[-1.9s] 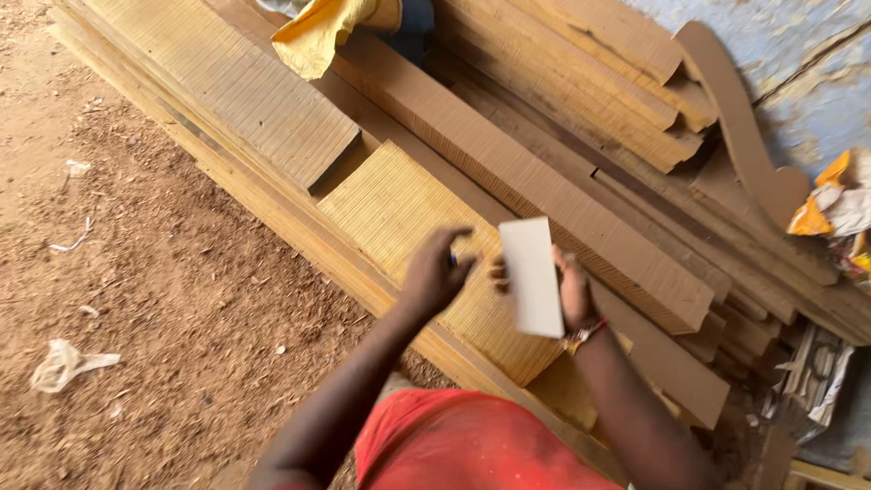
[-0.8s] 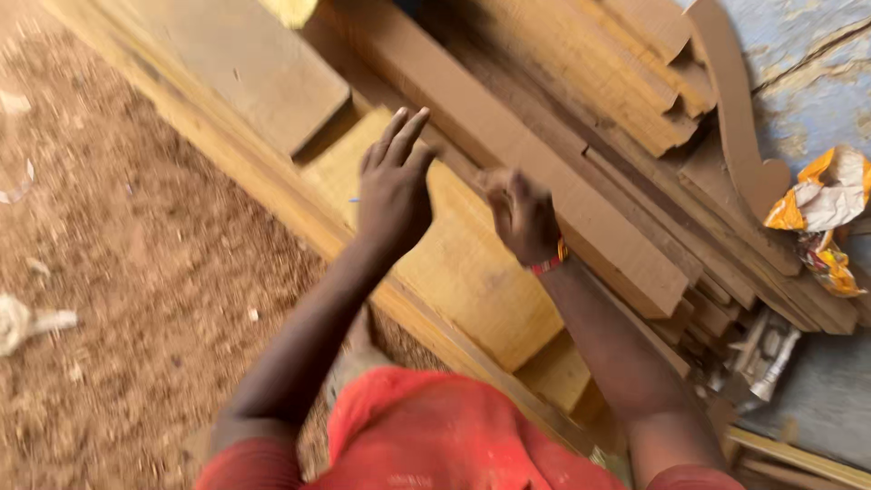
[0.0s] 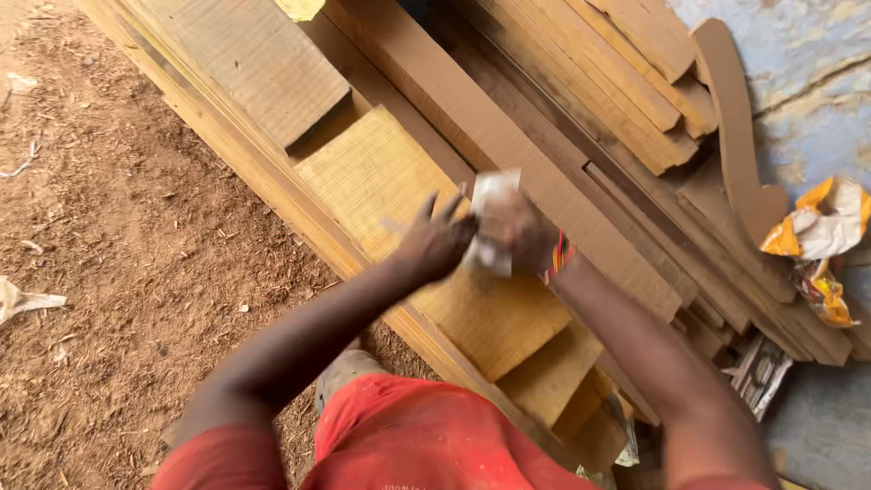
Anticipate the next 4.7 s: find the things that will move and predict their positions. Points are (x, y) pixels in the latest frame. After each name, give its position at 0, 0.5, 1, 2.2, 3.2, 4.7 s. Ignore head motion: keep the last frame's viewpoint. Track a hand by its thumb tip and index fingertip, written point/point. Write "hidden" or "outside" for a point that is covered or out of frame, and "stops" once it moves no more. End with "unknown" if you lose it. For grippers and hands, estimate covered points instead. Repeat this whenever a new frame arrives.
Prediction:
grey laminate sheet: (495, 222) (495, 166) (524, 346) (561, 344) (565, 315) (556, 376)
blue ballpoint pen: (392, 226) (384, 190) hidden hidden (498, 324) (478, 354)
left hand: (460, 244)/(473, 223) (461, 203)/(480, 170) (396, 301)/(422, 270) (535, 328)/(561, 278) (540, 315)/(515, 313) (525, 360)/(491, 356)
right hand: (491, 218)/(482, 211) (491, 194)/(477, 180) (525, 337)/(508, 320) (574, 339)/(564, 290) (626, 301)/(573, 266) (622, 410)/(641, 337)

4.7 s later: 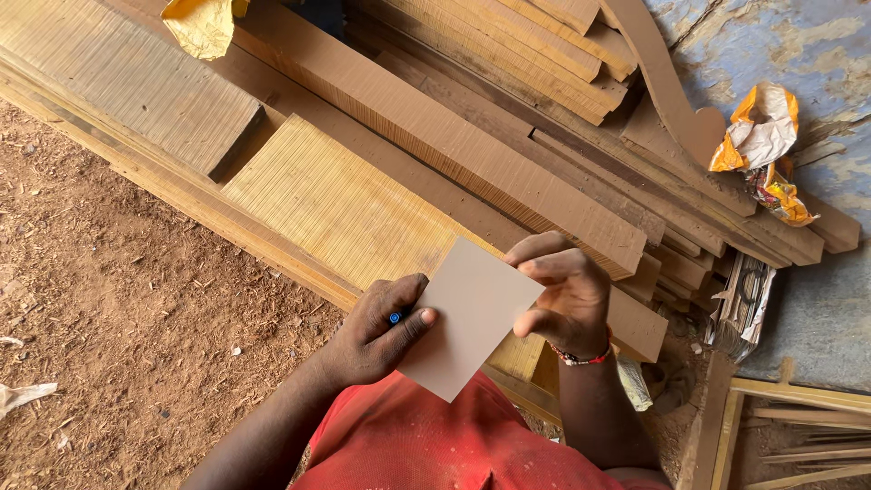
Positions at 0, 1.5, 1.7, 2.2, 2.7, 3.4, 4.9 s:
grey laminate sheet: (464, 318) (432, 233) (422, 232) (409, 240) (412, 241) (432, 258) (515, 271)
blue ballpoint pen: (395, 318) (337, 273) (336, 279) (334, 294) (315, 278) (357, 305) (422, 282)
left hand: (435, 312)/(412, 320) (358, 248)/(345, 220) (360, 269)/(347, 242) (353, 273)/(331, 230) (351, 263)/(341, 264) (383, 298)/(383, 279) (450, 275)/(461, 235)
right hand: (524, 332)/(523, 261) (444, 249)/(470, 201) (433, 242)/(456, 198) (426, 231)/(444, 194) (431, 227)/(446, 197) (455, 233)/(465, 214) (546, 289)/(533, 284)

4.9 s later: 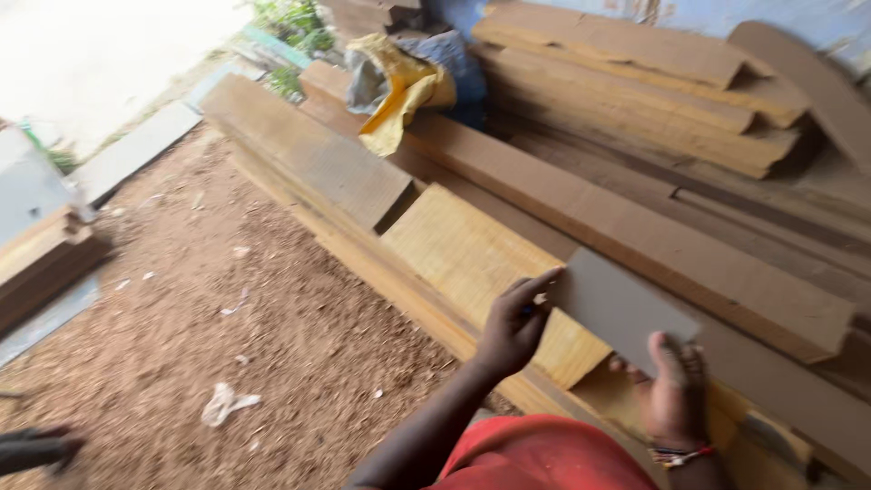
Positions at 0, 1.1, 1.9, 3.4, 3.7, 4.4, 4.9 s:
grey laminate sheet: (623, 310) (631, 338) (591, 308) (555, 324) (555, 327) (556, 321) (577, 324)
blue ballpoint pen: (525, 310) (549, 321) (557, 295) (599, 304) (594, 304) (618, 310) (632, 346)
left hand: (552, 307)/(561, 270) (580, 315)/(580, 290) (578, 310)/(584, 311) (546, 330)/(557, 287) (546, 331)/(557, 289) (544, 326)/(552, 278) (566, 311)/(573, 301)
right hand: (666, 336)/(651, 331) (664, 363)/(653, 358) (591, 323)/(592, 318) (578, 291)/(579, 291) (573, 289)/(577, 290) (595, 283)/(594, 281) (589, 317)/(596, 306)

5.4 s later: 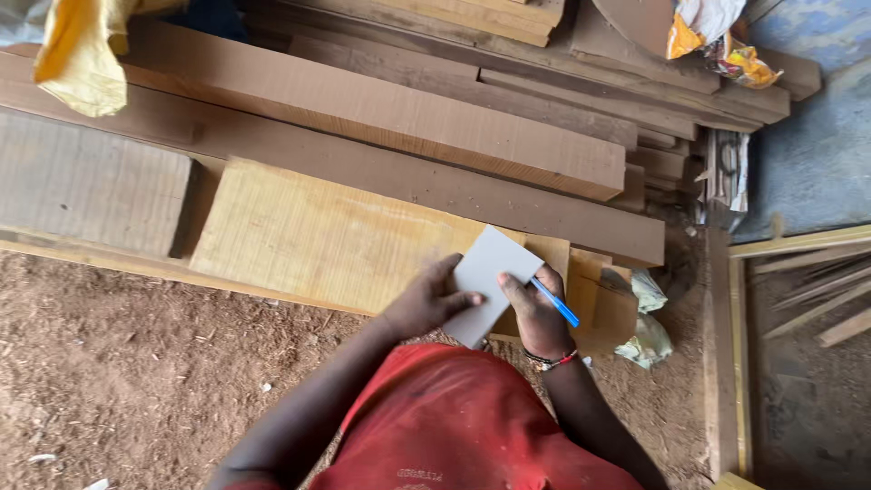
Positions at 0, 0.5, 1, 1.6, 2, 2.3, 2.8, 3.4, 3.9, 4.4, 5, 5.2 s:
grey laminate sheet: (486, 283) (498, 313) (539, 316) (515, 304) (511, 315) (513, 316) (482, 308) (434, 291) stops
blue ballpoint pen: (553, 299) (566, 323) (610, 328) (568, 326) (566, 336) (572, 339) (506, 308) (451, 263) stops
left hand: (481, 299)/(477, 268) (490, 315)/(497, 292) (521, 321)/(514, 312) (510, 299)/(517, 275) (513, 309)/(524, 302) (513, 309)/(522, 300) (461, 292)/(458, 248) (423, 268)/(427, 259) (431, 269)/(431, 258) (429, 267)/(425, 258) (424, 271)/(426, 259) (433, 265)/(426, 261)
right hand: (503, 279)/(502, 270) (516, 309)/(524, 302) (583, 305)/(575, 296) (526, 304)/(518, 289) (524, 317)/(518, 297) (534, 315)/(523, 295) (485, 299)/(485, 279) (442, 274)/(439, 259) (442, 275)/(443, 260) (444, 271)/(449, 256) (441, 275)/(446, 258) (439, 273)/(438, 257)

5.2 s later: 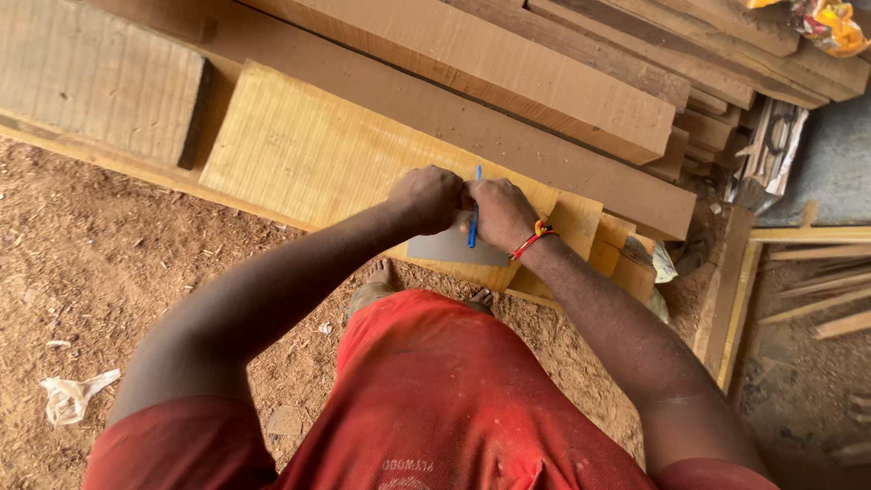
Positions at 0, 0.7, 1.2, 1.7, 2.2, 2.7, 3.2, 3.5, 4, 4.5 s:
grey laminate sheet: (456, 241) (457, 243) (463, 245) (453, 245) (453, 245) (453, 245) (453, 245) (425, 239) (440, 244) (506, 251)
blue ballpoint pen: (475, 210) (475, 215) (531, 204) (526, 199) (578, 246) (594, 279) (488, 232) (359, 211) (416, 196) (499, 191)
narrow grey laminate strip: hidden hidden (493, 188) (487, 164) (546, 219) (555, 246) (553, 237) stops
left hand: (459, 213)/(452, 207) (449, 212)/(452, 208) (422, 214)/(403, 172) (459, 213)/(460, 178) (463, 197)/(472, 169) (482, 200)/(487, 177) (463, 261)/(468, 256) (359, 235)/(371, 231) (395, 203)/(399, 199) (480, 191)/(498, 181)
right hand: (465, 223)/(466, 205) (463, 215)/(471, 209) (508, 204)/(499, 189) (499, 186)/(499, 170) (565, 230)/(567, 223) (588, 255)/(599, 239) (483, 244)/(476, 194) (429, 267)/(442, 210) (442, 249)/(462, 242) (537, 229)/(501, 202)

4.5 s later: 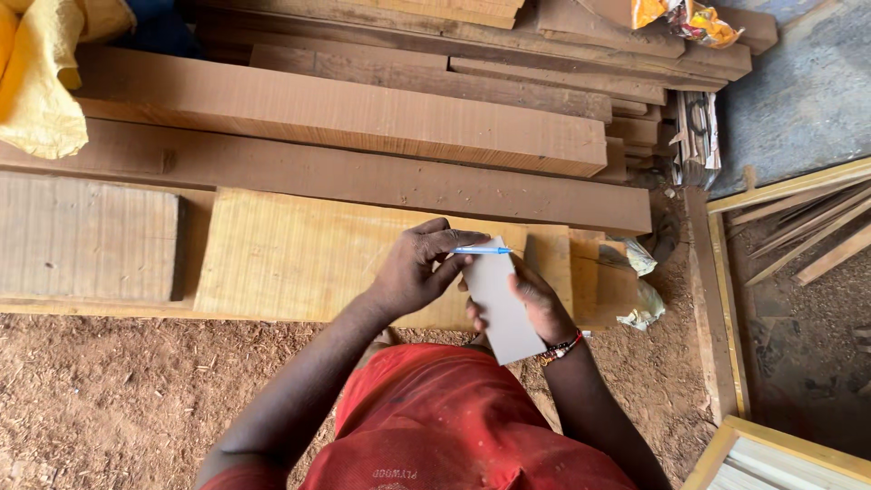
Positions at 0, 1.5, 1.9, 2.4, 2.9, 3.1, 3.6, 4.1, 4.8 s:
grey laminate sheet: (501, 299) (501, 309) (566, 284) (559, 273) (575, 290) stops
blue ballpoint pen: (479, 250) (439, 262) (442, 265) (456, 266) (617, 367) (670, 411) (756, 418) (786, 417) (798, 430)
left hand: (463, 255)/(476, 242) (426, 265)/(436, 259) (437, 267)/(444, 264) (458, 275)/(462, 274) (575, 382)/(563, 396) (620, 416)/(601, 429) (629, 396)/(620, 407) (612, 392)/(610, 402) (625, 407)/(616, 415)
right hand: (522, 274)/(483, 256) (502, 317)/(497, 294) (570, 271)/(571, 260) (565, 289)/(567, 276) (641, 372)/(616, 369) (710, 419)/(687, 409) (755, 433)/(712, 411) (808, 429)/(771, 406) (824, 440)/(779, 423)

